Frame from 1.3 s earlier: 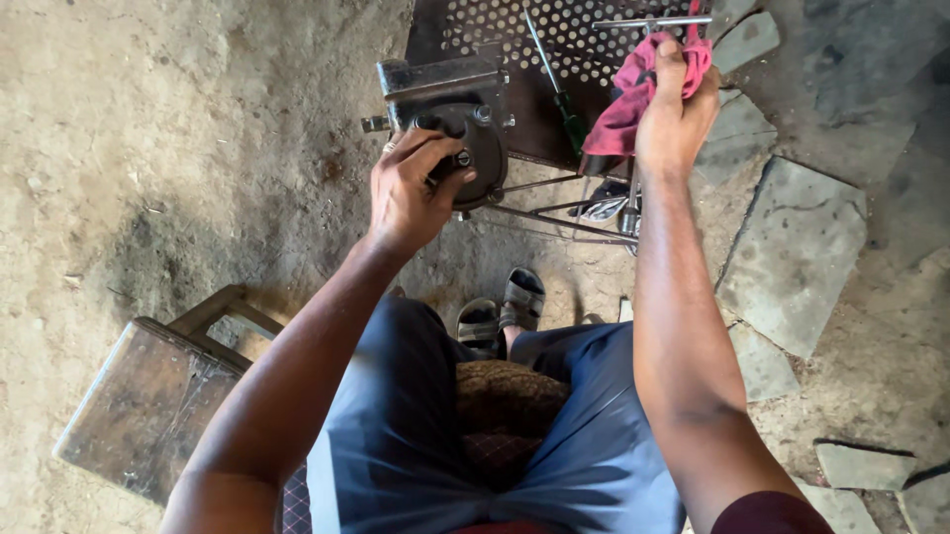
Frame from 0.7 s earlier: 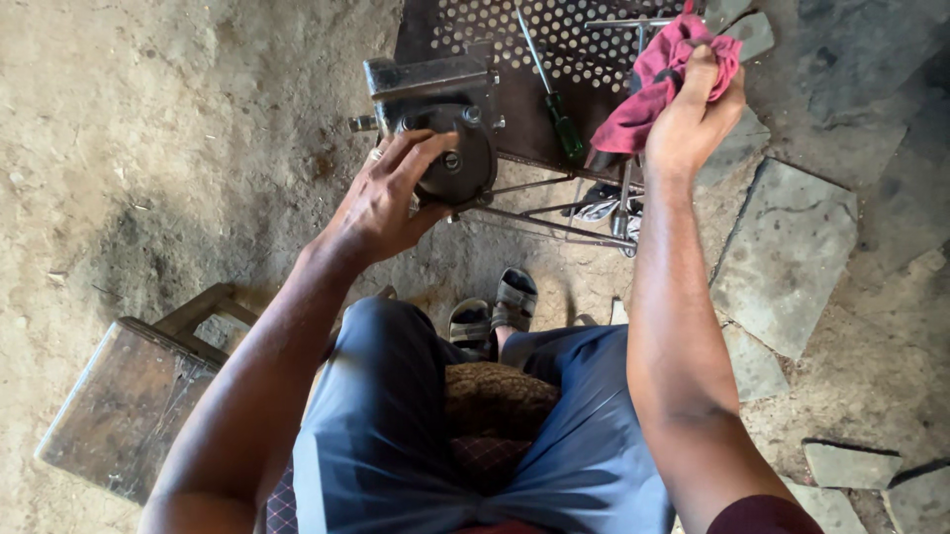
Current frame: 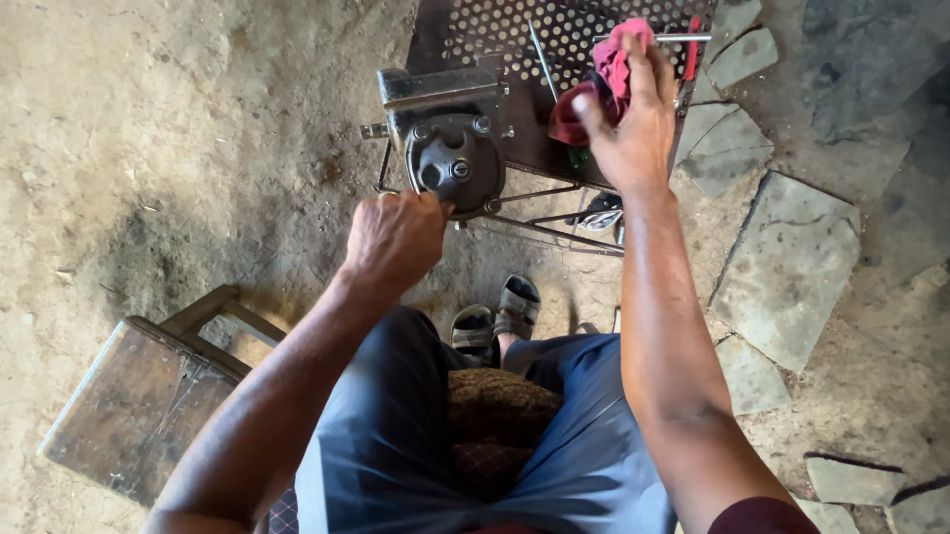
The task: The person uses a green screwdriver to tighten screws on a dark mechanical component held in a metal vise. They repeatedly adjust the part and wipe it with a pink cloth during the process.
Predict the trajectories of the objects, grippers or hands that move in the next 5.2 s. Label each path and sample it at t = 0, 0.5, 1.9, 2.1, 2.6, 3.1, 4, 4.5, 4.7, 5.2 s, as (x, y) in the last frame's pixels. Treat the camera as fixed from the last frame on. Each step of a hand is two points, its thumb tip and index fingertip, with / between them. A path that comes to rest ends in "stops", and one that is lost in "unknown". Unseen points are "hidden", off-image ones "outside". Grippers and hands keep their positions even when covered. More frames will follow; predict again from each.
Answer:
left hand: (449, 206)/(421, 231) (433, 223)/(420, 213) (445, 233)/(441, 217) (454, 238)/(430, 214) (440, 236)/(435, 214) (441, 233)/(445, 215) (445, 238)/(452, 216) (443, 234)/(449, 213) (449, 234)/(442, 215) (449, 234)/(441, 213)
right hand: (583, 100)/(636, 32) (476, 141)/(482, 108) (486, 134)/(481, 118) (476, 137)/(492, 116) (481, 135)/(489, 115) (480, 136)/(489, 119) (483, 138)/(493, 121) (485, 137)/(486, 116) (476, 144)/(491, 116) (478, 137)/(489, 118)

